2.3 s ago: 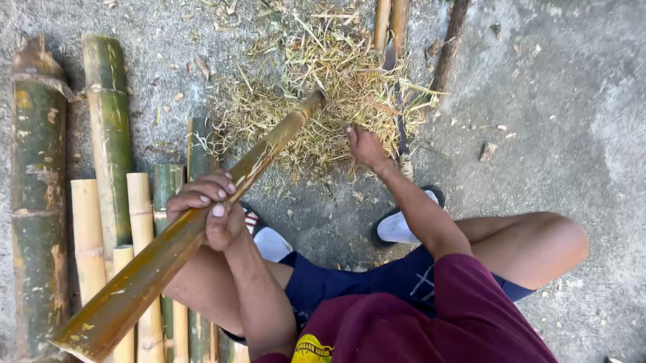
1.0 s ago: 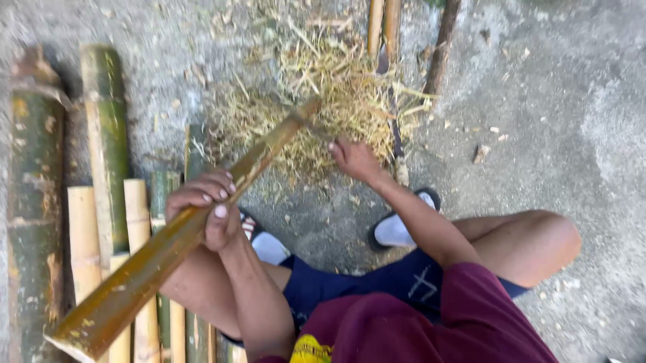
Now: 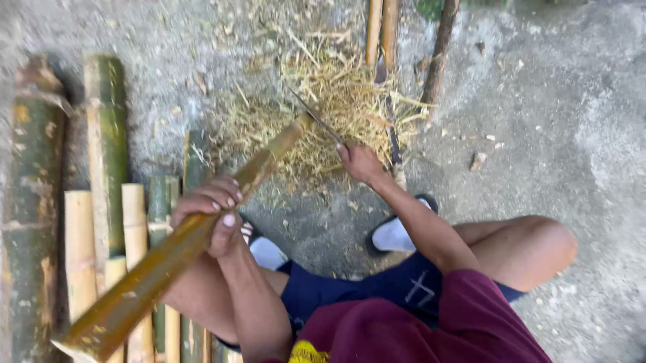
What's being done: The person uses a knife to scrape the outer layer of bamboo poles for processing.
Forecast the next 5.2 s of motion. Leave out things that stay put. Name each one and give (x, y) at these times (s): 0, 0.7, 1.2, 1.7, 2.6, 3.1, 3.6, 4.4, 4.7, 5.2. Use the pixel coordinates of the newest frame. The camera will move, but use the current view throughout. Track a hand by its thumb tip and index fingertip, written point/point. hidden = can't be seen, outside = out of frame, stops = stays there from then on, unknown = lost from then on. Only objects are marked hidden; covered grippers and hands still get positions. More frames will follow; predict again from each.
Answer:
large knife with wooden handle: (323, 125) (320, 124) (330, 127) (323, 126) (326, 120) (294, 128) (323, 117) (329, 111) (310, 134) (328, 111)
left hand: (229, 214)/(212, 208) (233, 210)/(216, 204) (243, 214)/(225, 208) (239, 213)/(221, 205) (244, 212)/(228, 203) (216, 199)/(200, 200) (216, 203)/(201, 199) (215, 200)/(201, 203) (208, 201)/(193, 199) (215, 200)/(200, 200)
right hand: (342, 146)/(346, 148) (340, 144)/(344, 150) (344, 137)/(347, 148) (339, 139)/(344, 151) (346, 139)/(351, 144) (321, 153)/(326, 160) (336, 135)/(339, 146) (344, 133)/(343, 142) (330, 143)/(330, 153) (343, 133)/(344, 148)

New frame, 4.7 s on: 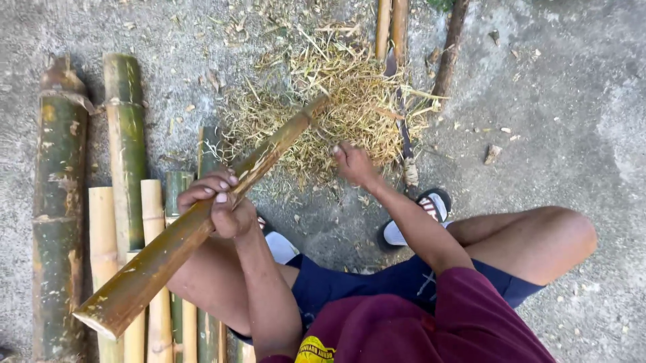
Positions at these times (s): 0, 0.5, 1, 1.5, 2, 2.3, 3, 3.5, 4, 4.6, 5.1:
yellow-brown bamboo pole: (200, 221) (205, 221) (314, 251) (338, 251) (336, 263) (344, 248) (331, 211) (327, 206) (328, 202) (313, 211) (332, 200)
large knife with wooden handle: (319, 137) (337, 116) (357, 136) (374, 155) (432, 129) (373, 153) (334, 117) (337, 102) (327, 123) (373, 143) (383, 146)
left hand: (218, 197)/(204, 195) (224, 196)/(211, 196) (336, 262)/(319, 246) (319, 269)/(314, 249) (356, 217)/(340, 184) (369, 194)/(352, 165) (366, 148)/(353, 130) (354, 145)/(347, 136) (360, 152)/(355, 137) (320, 160)/(318, 148) (319, 209)/(344, 184)
right hand: (338, 146)/(338, 156) (352, 137)/(352, 152) (342, 162)/(344, 167) (340, 201)/(353, 193) (431, 186)/(425, 181) (416, 185)/(425, 176) (383, 135)/(388, 126) (372, 126)/(387, 122) (368, 131)/(386, 128) (374, 161)/(378, 161) (387, 180)/(383, 161)

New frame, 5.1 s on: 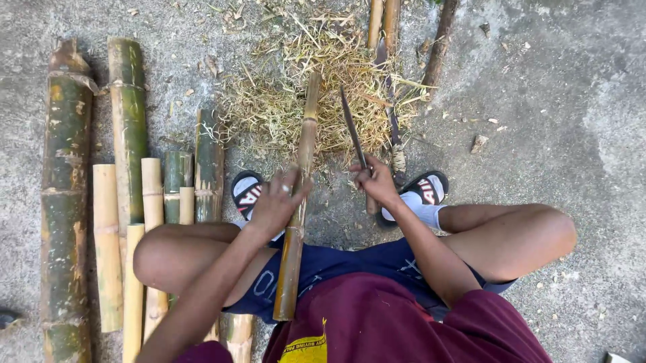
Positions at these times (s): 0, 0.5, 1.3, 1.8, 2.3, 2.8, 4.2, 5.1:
yellow-brown bamboo pole: (300, 196) (208, 145) (177, 125) (175, 132) (180, 137) (179, 132) (197, 136) (196, 138)
large knife with wooden handle: (355, 141) (347, 126) (302, 94) (312, 98) (312, 103) (313, 102) (320, 101) (306, 103)
left hand: (288, 204)/(310, 180) (247, 134)/(218, 117) (222, 113)/(207, 107) (231, 113)/(210, 112) (228, 126)/(213, 120) (226, 121)/(211, 113) (250, 128)/(237, 123) (247, 131)/(232, 126)
right hand: (360, 175)/(356, 157) (354, 159)/(358, 145) (322, 115)/(320, 121) (325, 116)/(323, 122) (322, 120)/(319, 125) (326, 123)/(327, 129) (330, 119)/(333, 122) (317, 125)/(315, 130)

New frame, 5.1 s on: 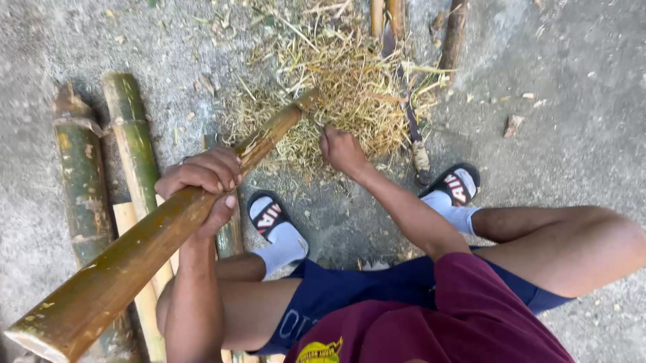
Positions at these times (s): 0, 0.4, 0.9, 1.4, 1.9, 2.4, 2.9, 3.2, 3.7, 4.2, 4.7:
yellow-brown bamboo pole: (180, 214) (174, 210) (168, 207) (175, 214) (177, 224) (173, 214) (189, 227) (188, 223) (183, 223) (175, 216) (171, 206)
left hand: (237, 193)/(220, 189) (225, 194)/(206, 186) (219, 190)/(200, 185) (233, 202)/(213, 195) (233, 210)/(218, 204) (229, 200)/(214, 191) (246, 216)/(227, 208) (246, 210)/(227, 202) (245, 209)/(225, 203) (236, 204)/(218, 195) (231, 192)/(212, 185)
right hand: (326, 139)/(324, 145) (326, 136)/(323, 140) (333, 136)/(328, 144) (331, 134)/(330, 137) (332, 130)/(333, 134) (332, 132)/(332, 136) (335, 132)/(335, 136) (335, 133)/(335, 136) (329, 137)/(329, 140) (328, 140)/(327, 144) (329, 133)/(334, 134)

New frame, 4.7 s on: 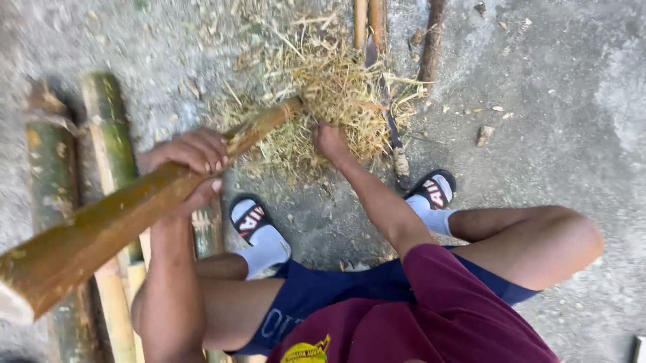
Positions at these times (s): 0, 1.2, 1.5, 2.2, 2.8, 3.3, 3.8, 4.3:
yellow-brown bamboo pole: (161, 190) (156, 182) (150, 190) (151, 188) (155, 191) (153, 183) (141, 183) (147, 187)
large knife with wooden handle: (308, 109) (301, 114) (308, 109) (288, 106) (310, 106) (286, 107) (316, 101) (287, 104)
left hand: (223, 177)/(204, 169) (227, 165)/(211, 157) (222, 177)/(204, 163) (211, 166)/(189, 158) (219, 168)/(197, 162) (207, 161)/(184, 152) (198, 156)/(173, 152) (193, 160)/(171, 156)
right hand: (317, 128)/(322, 129) (316, 134)/(316, 134) (322, 123)/(320, 127) (313, 133)/(310, 135) (322, 129)/(324, 125) (309, 136)/(306, 139) (327, 138)/(328, 140) (307, 130)/(306, 131)

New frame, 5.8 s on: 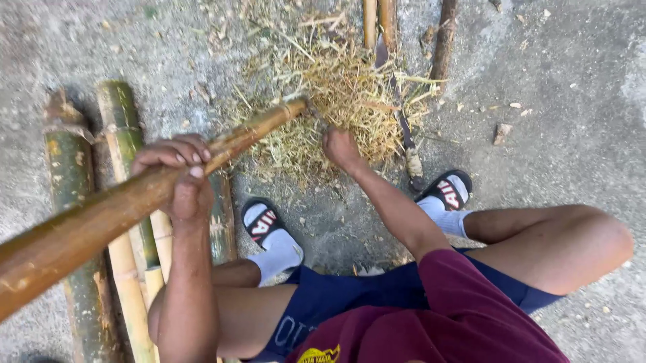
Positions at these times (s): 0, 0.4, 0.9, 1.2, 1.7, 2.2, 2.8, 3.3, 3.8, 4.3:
large knife with wooden handle: (317, 113) (294, 109) (320, 111) (318, 111) (299, 115) (319, 106) (299, 121) (299, 120) (314, 106) (312, 115)
left hand: (199, 166)/(177, 160) (208, 176)/(186, 169) (201, 168)/(181, 164) (202, 173)/(182, 166) (214, 176)/(192, 170) (206, 165)/(186, 157) (192, 161)/(169, 160) (197, 163)/(170, 164) (189, 158)/(167, 156) (184, 154)/(158, 149)
right hand: (329, 135)/(329, 138) (320, 140)/(319, 145) (331, 142)/(328, 147) (331, 135)/(328, 139) (323, 139)/(319, 144) (327, 132)/(334, 134) (318, 144)/(314, 146) (318, 135)/(316, 141) (329, 129)/(331, 131) (328, 140)/(325, 145)

